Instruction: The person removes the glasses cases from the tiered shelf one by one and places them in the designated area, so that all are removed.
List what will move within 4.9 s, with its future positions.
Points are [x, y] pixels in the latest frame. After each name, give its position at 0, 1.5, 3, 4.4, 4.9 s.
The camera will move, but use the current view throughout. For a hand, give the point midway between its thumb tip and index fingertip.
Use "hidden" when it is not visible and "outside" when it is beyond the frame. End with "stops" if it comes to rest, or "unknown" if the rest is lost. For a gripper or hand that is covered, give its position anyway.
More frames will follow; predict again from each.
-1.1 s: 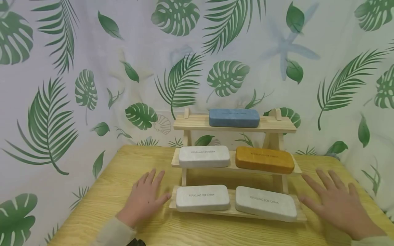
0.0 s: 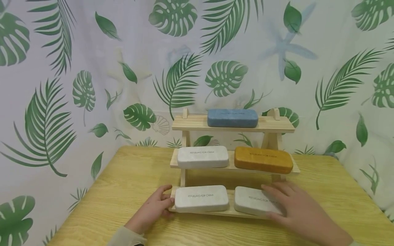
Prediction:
white glasses case: [263, 203] [264, 202] [291, 204] [323, 190] [319, 181]
right hand: [262, 193] [248, 193] [274, 195] [305, 183] [302, 175]

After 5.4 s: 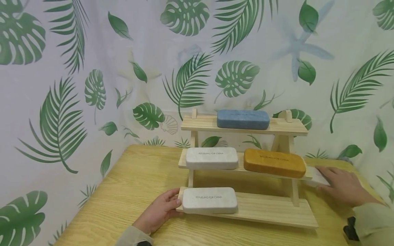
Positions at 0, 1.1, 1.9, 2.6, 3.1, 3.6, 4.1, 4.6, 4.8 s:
right hand: [311, 172] [308, 171] [309, 167] [310, 167] [304, 167] [272, 177] [235, 189] [209, 197] [206, 197]

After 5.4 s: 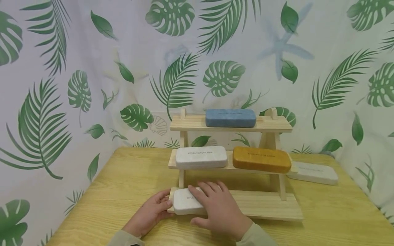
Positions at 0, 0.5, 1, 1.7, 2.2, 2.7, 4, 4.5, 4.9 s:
white glasses case: [200, 201] [200, 200] [206, 206] [228, 202] [248, 200] [270, 202] [320, 191] [319, 186] [318, 184]
right hand: [196, 197] [196, 194] [202, 199] [221, 196] [239, 193] [258, 195] [304, 185] [305, 180] [304, 180]

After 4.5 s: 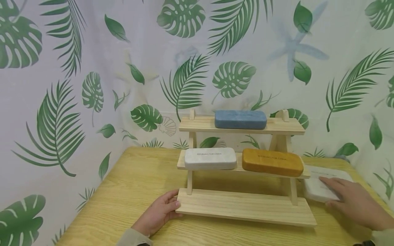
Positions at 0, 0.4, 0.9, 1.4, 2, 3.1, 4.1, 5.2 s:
white glasses case: [333, 191] [334, 190] [331, 185] [328, 182] [331, 190] stops
right hand: [318, 185] [317, 184] [313, 180] [312, 178] [313, 177] [311, 167] [283, 163] [257, 157]

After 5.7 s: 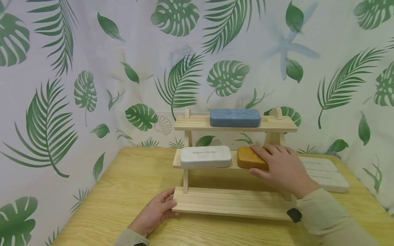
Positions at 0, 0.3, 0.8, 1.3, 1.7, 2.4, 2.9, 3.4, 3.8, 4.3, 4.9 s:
orange glasses case: [267, 159] [266, 159] [267, 160] [273, 163] [283, 165] [304, 170] [325, 173] [336, 182] [332, 193] [326, 192] [324, 188]
right hand: [252, 155] [252, 155] [253, 155] [258, 159] [268, 161] [289, 165] [310, 167] [319, 173] [313, 185] [308, 186] [305, 183]

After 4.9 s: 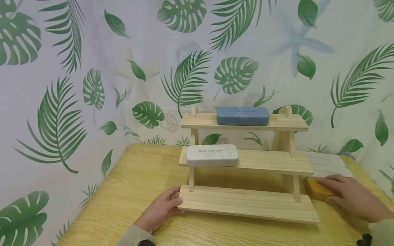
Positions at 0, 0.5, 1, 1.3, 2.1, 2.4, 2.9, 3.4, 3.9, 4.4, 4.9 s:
right hand: [316, 184] [313, 183] [311, 180] [311, 176] [299, 166] [288, 165] [270, 163] [247, 160] [227, 158] [209, 156] [205, 156]

